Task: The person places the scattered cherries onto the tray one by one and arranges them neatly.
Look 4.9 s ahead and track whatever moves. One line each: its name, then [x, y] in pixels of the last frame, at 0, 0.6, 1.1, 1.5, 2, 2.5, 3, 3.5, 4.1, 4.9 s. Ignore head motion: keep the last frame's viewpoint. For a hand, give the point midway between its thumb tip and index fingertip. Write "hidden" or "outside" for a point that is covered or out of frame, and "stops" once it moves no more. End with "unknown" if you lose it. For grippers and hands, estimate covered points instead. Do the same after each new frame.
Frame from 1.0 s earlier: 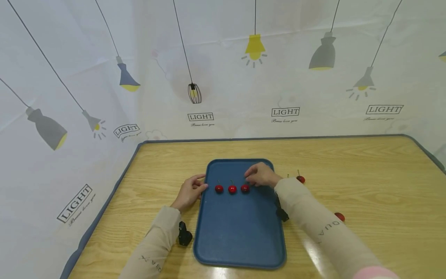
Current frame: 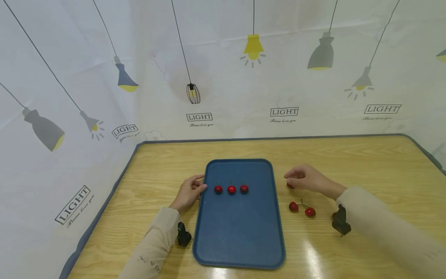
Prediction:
right hand: [284, 177] [292, 193] [294, 200] [294, 202] [293, 201] [292, 202] [292, 201] [294, 198] [291, 191] [290, 188]

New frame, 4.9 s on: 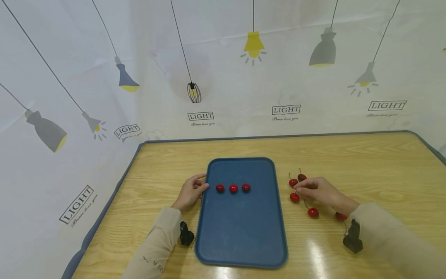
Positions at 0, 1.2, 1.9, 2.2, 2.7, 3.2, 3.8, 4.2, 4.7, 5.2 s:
red cherry: [295, 198] [294, 198] [283, 187] [275, 184] [266, 185] [259, 187] stops
right hand: [292, 186] [290, 187] [280, 177] [271, 173] [261, 174] [256, 176] stops

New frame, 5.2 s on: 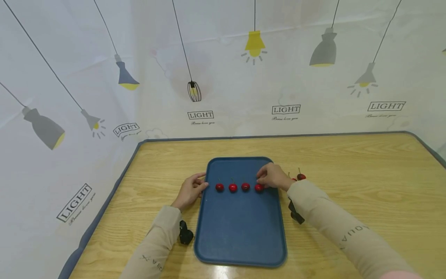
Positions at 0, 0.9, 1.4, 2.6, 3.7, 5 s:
right hand: [257, 178] [263, 172] [285, 178] [296, 201] [296, 202] [294, 198]

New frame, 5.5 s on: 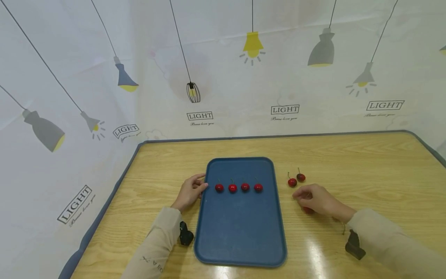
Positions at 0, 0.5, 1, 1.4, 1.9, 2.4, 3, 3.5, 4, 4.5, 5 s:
red cherry: [308, 209] [307, 208] [301, 200] [284, 197] [250, 204] [227, 208] [221, 213] [217, 214] [218, 214] [218, 213] [215, 213]
right hand: [292, 196] [293, 194] [290, 185] [274, 182] [242, 189] [223, 193] [219, 196] stops

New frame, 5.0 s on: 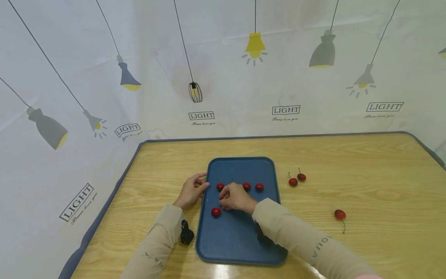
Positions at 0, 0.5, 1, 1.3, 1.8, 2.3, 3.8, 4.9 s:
right hand: [221, 198] [219, 198] [218, 199] [218, 199] [219, 199] [231, 199] [338, 202] [328, 212]

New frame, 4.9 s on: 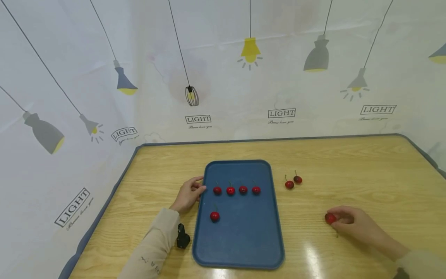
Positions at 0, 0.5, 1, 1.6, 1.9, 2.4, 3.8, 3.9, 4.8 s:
red cherry: [330, 218] [327, 218] [328, 218] [327, 219] [326, 219] [324, 218] [311, 208] [309, 209] [261, 214]
right hand: [324, 214] [324, 213] [326, 214] [326, 216] [326, 217] [325, 214] [309, 197] [306, 195] [258, 200]

